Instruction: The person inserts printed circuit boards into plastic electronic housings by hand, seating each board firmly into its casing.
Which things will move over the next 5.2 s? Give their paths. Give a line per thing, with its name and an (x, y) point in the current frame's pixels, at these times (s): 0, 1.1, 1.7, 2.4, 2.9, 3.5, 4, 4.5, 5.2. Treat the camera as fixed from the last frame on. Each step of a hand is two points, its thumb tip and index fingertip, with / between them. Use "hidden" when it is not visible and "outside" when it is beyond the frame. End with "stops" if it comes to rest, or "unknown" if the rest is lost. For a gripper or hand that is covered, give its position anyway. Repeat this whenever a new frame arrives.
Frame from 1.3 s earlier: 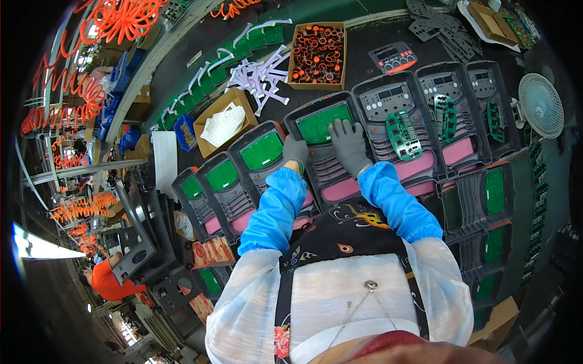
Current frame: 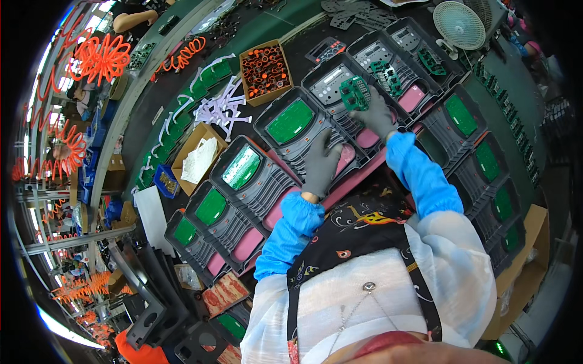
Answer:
green printed circuit board: (355, 94) (361, 111) (349, 97) (347, 91) (345, 84) (334, 86) (330, 81) (335, 76) (342, 75)
black plastic housing with orange trim: (349, 105) (347, 121) (356, 108) (359, 112) (347, 109) (339, 113) (340, 114) (338, 129) (358, 107)
left hand: (340, 146)/(329, 129) (313, 82)/(310, 77) (333, 76)/(324, 71) (340, 105)/(306, 90) (331, 103)/(306, 93) (326, 107)/(308, 98) (313, 96)/(294, 87) (297, 102)/(295, 99) (359, 61)/(352, 55)
right hand: (351, 116)/(370, 85) (379, 108)/(369, 99) (366, 91)/(358, 83) (358, 81)/(356, 73) (346, 97)/(346, 87) (338, 97)/(337, 86) (333, 95)/(333, 84) (340, 97)/(338, 89) (382, 93)/(383, 74)

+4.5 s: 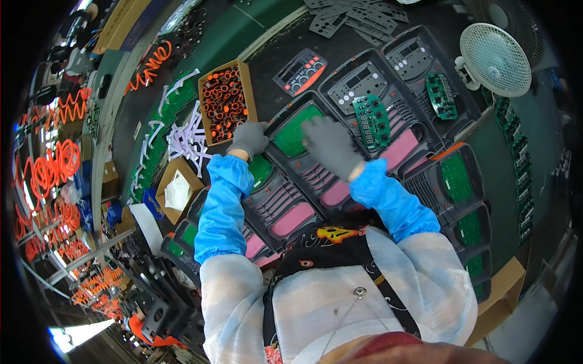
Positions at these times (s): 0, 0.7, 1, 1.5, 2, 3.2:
black plastic housing with orange trim: (315, 157) (327, 162) stops
green printed circuit board: (372, 122) (363, 114) (359, 142) (375, 115) (379, 109) (375, 88)
black plastic housing with orange trim: (376, 114) (376, 114) (376, 114) (373, 116) (387, 108) (392, 115)
left hand: (265, 137)/(265, 129) (329, 120)/(325, 99) (345, 123)/(345, 106) (345, 75)/(340, 70) (368, 83)/(361, 71) (339, 98)/(344, 56)
right hand: (311, 141)/(310, 130) (368, 131)/(373, 107) (373, 148)/(364, 138) (390, 111)/(382, 102) (398, 104)/(386, 94) (352, 105)/(367, 89)

